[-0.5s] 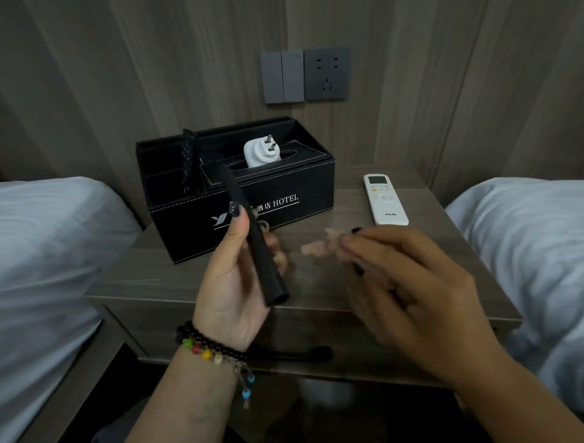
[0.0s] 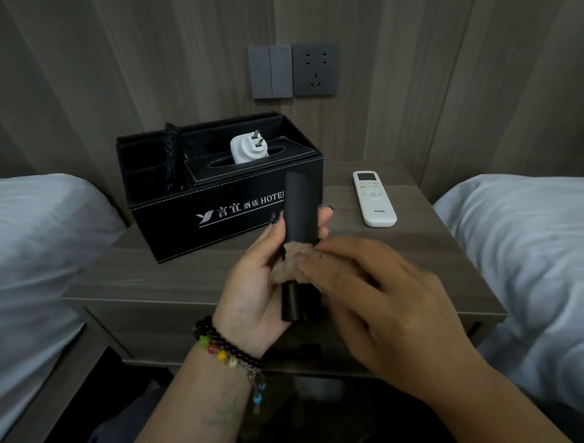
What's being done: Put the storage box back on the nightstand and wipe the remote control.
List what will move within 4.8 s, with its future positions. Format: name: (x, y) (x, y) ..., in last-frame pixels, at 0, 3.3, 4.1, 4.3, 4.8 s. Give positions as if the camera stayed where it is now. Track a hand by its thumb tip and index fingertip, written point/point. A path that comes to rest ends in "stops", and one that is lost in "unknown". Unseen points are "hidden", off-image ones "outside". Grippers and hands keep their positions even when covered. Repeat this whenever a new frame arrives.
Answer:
short black remote control: (300, 237) (296, 226) (364, 170) (354, 181) (349, 184)
beige cleaning cloth: (301, 265) (308, 262) (461, 226) (448, 228) (433, 227)
left hand: (290, 216)/(324, 212) (273, 189)/(311, 188) (366, 125)/(377, 150) (357, 137)/(352, 153) (337, 173)/(333, 149)
right hand: (331, 275)/(301, 253) (346, 272)/(327, 238) (475, 215)/(470, 186) (464, 216)/(458, 192) (443, 213)/(438, 190)

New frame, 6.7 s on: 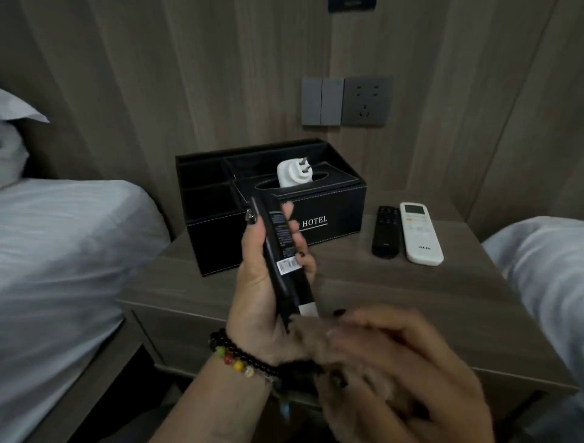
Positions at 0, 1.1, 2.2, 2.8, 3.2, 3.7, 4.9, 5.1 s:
long black remote control: (287, 269) (382, 355) (287, 285) (358, 369) (332, 293) (334, 286) (375, 345) (457, 251)
beige cleaning cloth: (333, 352) (431, 303) (311, 336) (420, 313) (338, 318) (340, 295) (393, 325) (438, 313)
left hand: (263, 211)/(297, 205) (391, 275)/(435, 301) (250, 210)/(286, 203) (373, 267)/(417, 295) (312, 212)/(363, 227) (309, 209)/(346, 213) (355, 252)/(348, 207) (440, 128)/(427, 114)
right hand: (320, 402)/(311, 360) (435, 290)/(434, 257) (335, 351)/(313, 333) (422, 292)/(417, 263) (366, 336)/(344, 311) (364, 323)/(351, 295) (402, 308)/(389, 270) (441, 293)/(423, 255)

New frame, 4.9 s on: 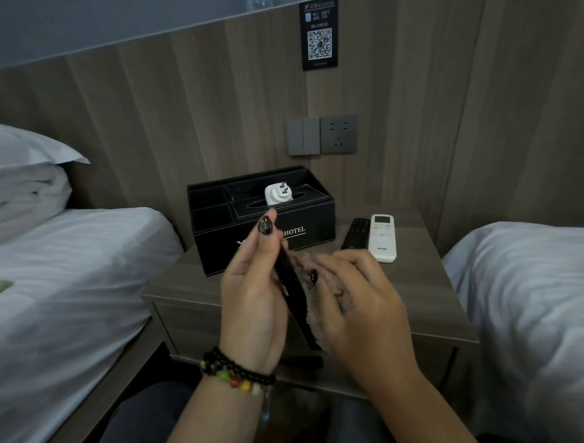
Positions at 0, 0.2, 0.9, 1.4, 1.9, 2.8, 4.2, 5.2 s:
long black remote control: (293, 290) (327, 231) (355, 195) (344, 222) stops
beige cleaning cloth: (318, 288) (354, 283) (391, 269) (388, 268) (385, 271) (382, 274) (341, 293) (308, 304)
white plug-in mosquito repellent: (278, 194) (278, 194) (278, 194) (278, 194) (280, 192) (251, 160) (307, 271) (289, 266)
left hand: (277, 236)/(286, 213) (316, 167)/(327, 156) (369, 169)/(376, 172) (352, 199)/(349, 202) (291, 195)/(273, 165) (258, 157)/(235, 140) (310, 274)/(322, 257) (276, 265)/(282, 234)
right hand: (323, 276)/(316, 253) (353, 268)/(346, 245) (392, 254)/(382, 244) (392, 249)/(383, 242) (385, 263)/(376, 251) (370, 287)/(369, 265) (340, 281)/(334, 258) (304, 303)/(301, 278)

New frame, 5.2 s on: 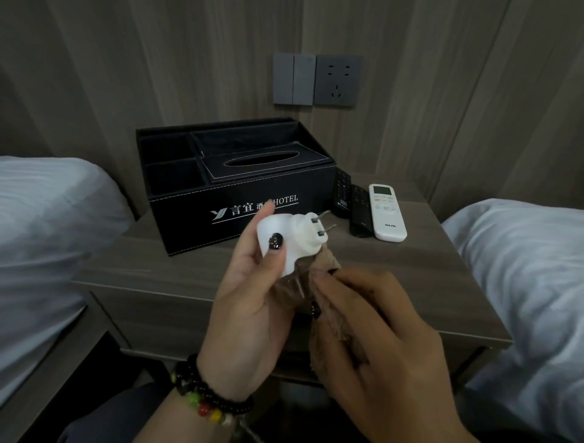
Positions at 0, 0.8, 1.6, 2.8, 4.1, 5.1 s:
beige cleaning cloth: (330, 306) (340, 264) (345, 259) (409, 318) (393, 311) (394, 296)
white plug-in mosquito repellent: (290, 247) (304, 242) (305, 232) (373, 264) (350, 248) (329, 249)
left hand: (283, 251)/(286, 204) (283, 234)/(323, 237) (307, 224)/(327, 228) (350, 289)/(350, 220) (351, 278)/(320, 227) (319, 248)/(335, 236)
right hand: (325, 304)/(318, 269) (331, 303)/(321, 275) (346, 289)/(336, 261) (408, 263)/(393, 244) (401, 277)/(394, 244) (392, 278)/(378, 249)

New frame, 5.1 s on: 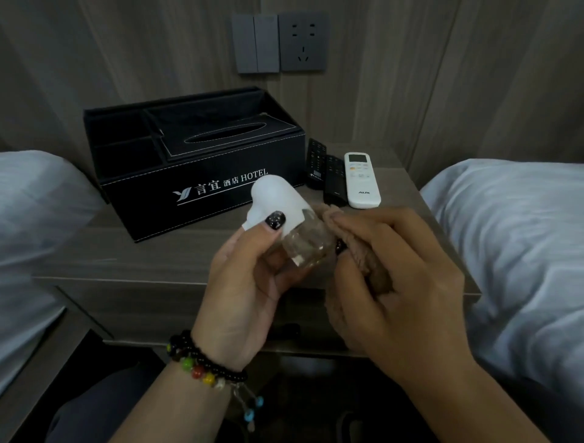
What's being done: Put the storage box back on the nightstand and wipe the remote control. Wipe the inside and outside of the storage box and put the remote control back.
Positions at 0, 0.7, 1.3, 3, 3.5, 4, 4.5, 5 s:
beige cleaning cloth: (354, 260) (376, 240) (375, 209) hidden hidden hidden hidden outside
white plug-in mosquito repellent: (287, 219) (345, 90) (343, 129) (335, 130) stops
black leather hotel storage box: (194, 163) (194, 163) (194, 163) hidden hidden hidden hidden (89, 175)
left hand: (274, 218)/(297, 206) (354, 89)/(337, 89) (357, 134)/(326, 128) unknown
right hand: (350, 242)/(337, 214) (374, 228)/(364, 225) (371, 190)/(363, 177) unknown

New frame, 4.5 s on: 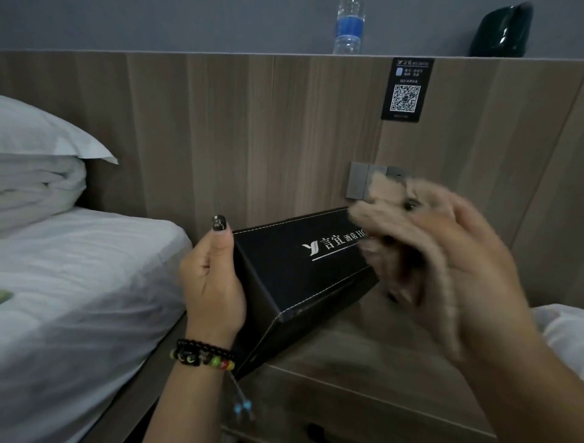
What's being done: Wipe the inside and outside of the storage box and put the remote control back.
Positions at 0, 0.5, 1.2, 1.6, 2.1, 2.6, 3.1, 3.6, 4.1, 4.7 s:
beige cleaning cloth: hidden (300, 218) (298, 238) (315, 247) (328, 228) (302, 233) (382, 220) (406, 212) (387, 231) (496, 307)
black leather hotel storage box: hidden (296, 279) (295, 280) (300, 281) (296, 272) (292, 278) (312, 278) (319, 277) (318, 290) (337, 318)

